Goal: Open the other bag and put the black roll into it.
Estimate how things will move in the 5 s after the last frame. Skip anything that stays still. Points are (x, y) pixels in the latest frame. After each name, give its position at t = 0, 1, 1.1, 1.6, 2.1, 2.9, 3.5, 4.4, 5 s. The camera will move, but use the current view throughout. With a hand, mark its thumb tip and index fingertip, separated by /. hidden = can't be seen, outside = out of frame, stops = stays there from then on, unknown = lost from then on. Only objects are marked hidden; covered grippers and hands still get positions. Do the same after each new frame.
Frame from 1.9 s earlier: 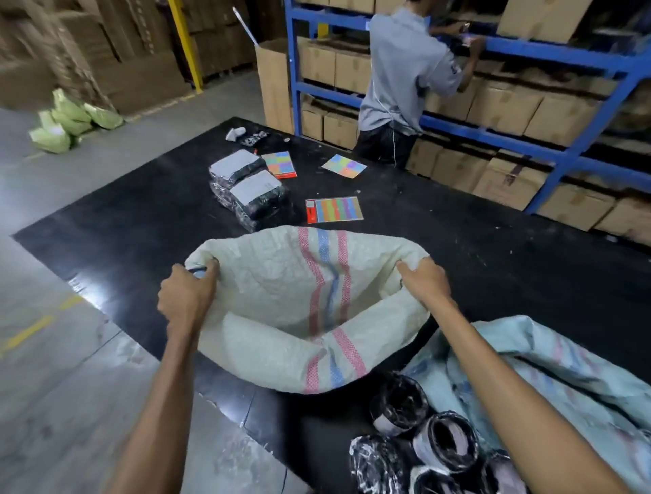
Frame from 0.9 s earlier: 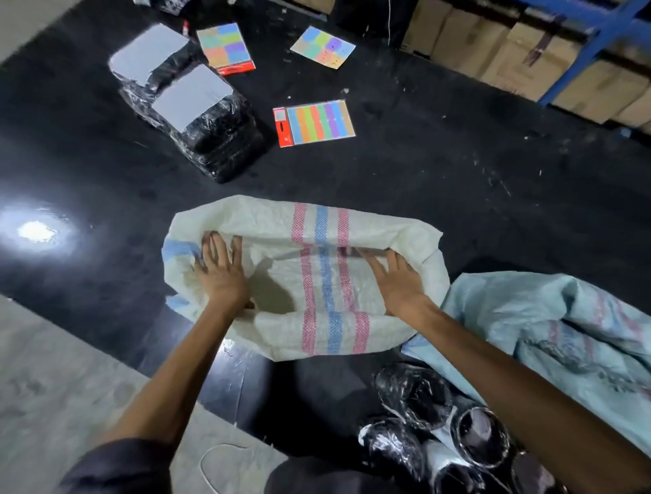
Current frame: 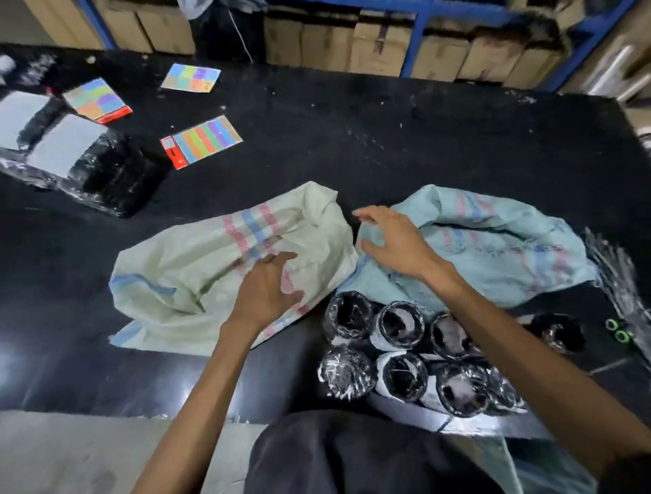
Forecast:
black roll with white label: (348, 317) (316, 254) (289, 252) (223, 260) (185, 278) (230, 298) (203, 267) (181, 279) (180, 281)
black roll with white label: (399, 327) (378, 240) (343, 234) (264, 243) (301, 236) (311, 249) (305, 266) (325, 237) (321, 234)
left hand: (302, 295)/(293, 255) (308, 229)/(312, 228) (275, 222)/(294, 225) (214, 228)/(225, 245) (195, 256)/(161, 270) (239, 269)/(237, 272) (197, 244)/(152, 241) (188, 270)/(162, 249) (321, 331)/(311, 291)
right hand: (360, 242)/(356, 213) (389, 208)/(377, 205) (346, 194)/(335, 204) (241, 212)/(257, 235) (283, 221)/(313, 214) (297, 227)/(324, 220) (285, 253)/(311, 233) (306, 234)/(340, 217) (380, 287)/(373, 255)

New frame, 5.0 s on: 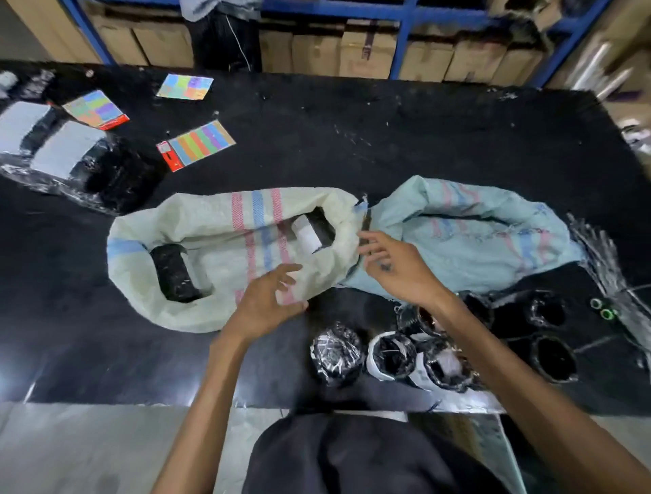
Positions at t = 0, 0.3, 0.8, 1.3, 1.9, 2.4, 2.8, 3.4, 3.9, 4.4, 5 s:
short black wrapped roll: (338, 352) (342, 347) (316, 303) (237, 260) (228, 267) (216, 263) (219, 269) (219, 269) (219, 269) hidden hidden
black roll with white label: (392, 355) (383, 355) (373, 299) (283, 248) (287, 243) (282, 240) (286, 232) stops
short black wrapped roll: hidden hidden (338, 358) (338, 358) (338, 358) (338, 358) (343, 357) (343, 346) (238, 297) (204, 252) (216, 256)
black roll with white label: (446, 365) (446, 365) (446, 365) (446, 365) (446, 365) (446, 365) (446, 365) (445, 364) (323, 280) (247, 239) (252, 245)
left hand: (310, 308)/(300, 273) (350, 387)/(333, 316) (347, 328)/(310, 290) (251, 259)/(230, 256) (242, 258)/(203, 248) (247, 263)/(223, 247) (358, 368)/(337, 306) (369, 373)/(331, 320) (274, 298)/(215, 297) (226, 247)/(177, 241) (244, 276)/(193, 234)
right hand: (364, 265)/(357, 236) (393, 400)/(380, 322) (376, 322)/(397, 255) (265, 219)/(276, 228) (260, 237)/(280, 227) (290, 235)/(298, 214) (421, 325)/(432, 300) (430, 386)/(465, 328) (316, 251)/(316, 255) (226, 212)/(246, 218) (235, 235)/(255, 206)

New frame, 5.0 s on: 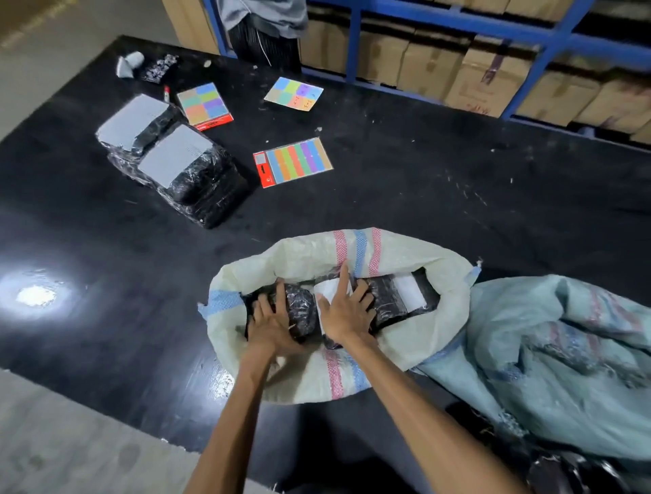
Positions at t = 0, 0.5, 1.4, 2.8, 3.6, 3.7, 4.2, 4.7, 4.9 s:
short black wrapped roll: (293, 311) (295, 318) (340, 376) hidden hidden hidden hidden hidden hidden
black roll with white label: hidden hidden (551, 490) (294, 336) (245, 315) (245, 316) (250, 323) stops
short black wrapped roll: hidden hidden outside (374, 343) (290, 315) (289, 315) (288, 323) stops
black roll with white label: outside outside outside outside outside outside outside outside (587, 482)
left hand: (317, 344)/(275, 279) (316, 344)/(269, 305) outside/(530, 439) (309, 325)/(275, 324) (258, 305)/(213, 298) (256, 304)/(213, 299) (402, 360)/(372, 320) outside/(607, 458) outside/(603, 453)
right hand: (320, 295)/(349, 264) (326, 310)/(341, 283) outside (360, 380)/(381, 319) (289, 344)/(283, 293) (287, 345)/(280, 293) (481, 382)/(501, 340) outside outside

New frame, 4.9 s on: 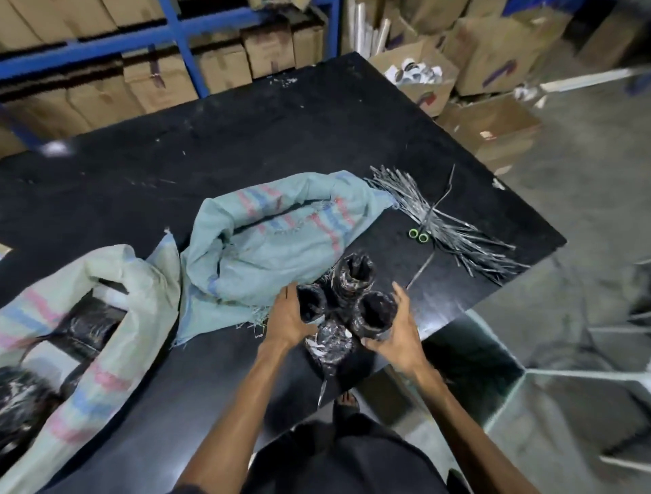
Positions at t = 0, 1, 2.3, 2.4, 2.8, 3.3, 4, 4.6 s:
black roll with white label: (309, 304) (129, 355) (31, 360) (28, 364) (18, 357) (28, 366) stops
black roll with white label: (373, 314) (202, 318) (67, 319) (61, 325) (66, 318) stops
long black wrapped roll: (351, 278) (351, 278) (351, 278) (351, 278) (351, 278) (351, 278) (347, 278) (144, 351)
short black wrapped roll: (330, 343) (330, 343) (330, 343) (330, 343) (330, 343) (330, 343) (321, 334) (62, 448)
left hand: (322, 329)/(295, 281) (93, 344)/(102, 341) (22, 338)/outside (5, 346)/outside (18, 348)/outside (299, 331)/(276, 304) (334, 356)/(298, 319) (95, 421)/(63, 452)
right hand: (359, 344)/(392, 287) (183, 311)/(190, 288) (37, 315)/(79, 282) (33, 320)/(75, 285) (80, 304)/(85, 289) (310, 270)/(311, 238) (332, 294)/(351, 256) (117, 350)/(143, 314)

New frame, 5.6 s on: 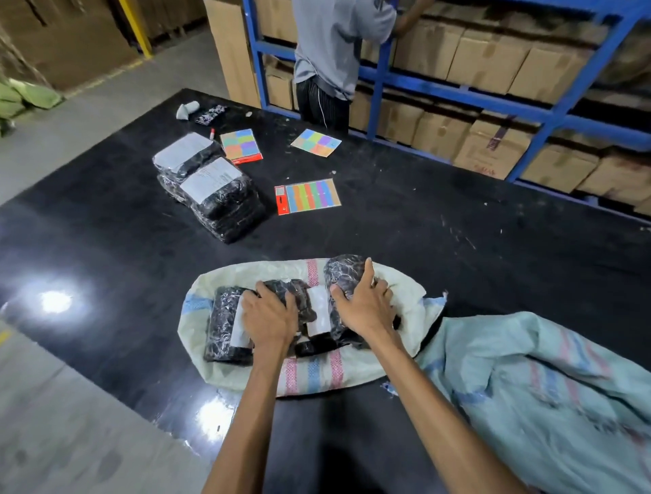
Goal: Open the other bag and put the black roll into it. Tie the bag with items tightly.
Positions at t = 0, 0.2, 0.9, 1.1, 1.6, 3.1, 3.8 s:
pale green woven sack with stripes: (305, 328) (305, 328) (307, 335) (320, 324) (397, 276) (507, 302) (577, 311)
long black wrapped roll: (349, 295) (350, 296) (357, 312) (357, 312) (411, 276) hidden hidden
short black wrapped roll: (287, 305) (284, 308) (294, 313) (294, 313) (328, 260) hidden hidden
left hand: (288, 292)/(261, 291) (282, 298)/(256, 289) (205, 303)/(219, 314) (215, 303)/(218, 302) (235, 206)/(232, 209) (361, 94)/(356, 73) outside
right hand: (335, 284)/(375, 258) (342, 272)/(377, 254) (410, 307)/(412, 308) (433, 304)/(437, 302) (642, 271)/(646, 265) outside outside

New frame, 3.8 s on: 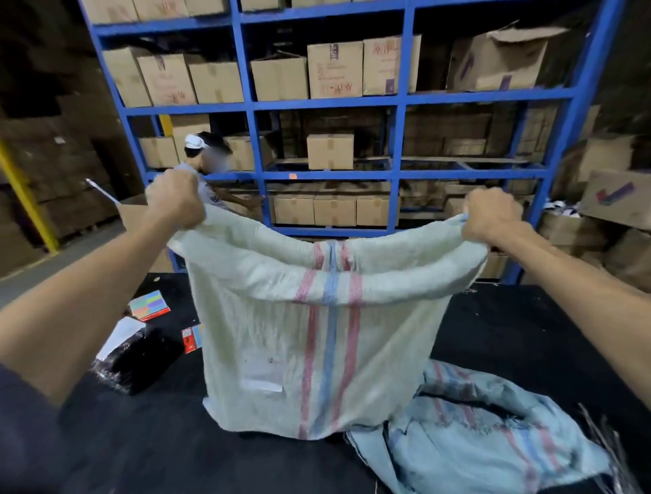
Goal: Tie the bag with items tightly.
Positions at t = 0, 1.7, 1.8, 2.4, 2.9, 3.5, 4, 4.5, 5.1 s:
pale green woven sack with stripes: (320, 326) (319, 286) (320, 287) (339, 266) (367, 236) (372, 238) (327, 221) (329, 205) (331, 214)
left hand: (191, 209)/(183, 197) (164, 137)/(147, 127) unknown
right hand: (469, 225)/(475, 219) (503, 134)/(506, 130) (512, 136)/(536, 121) unknown

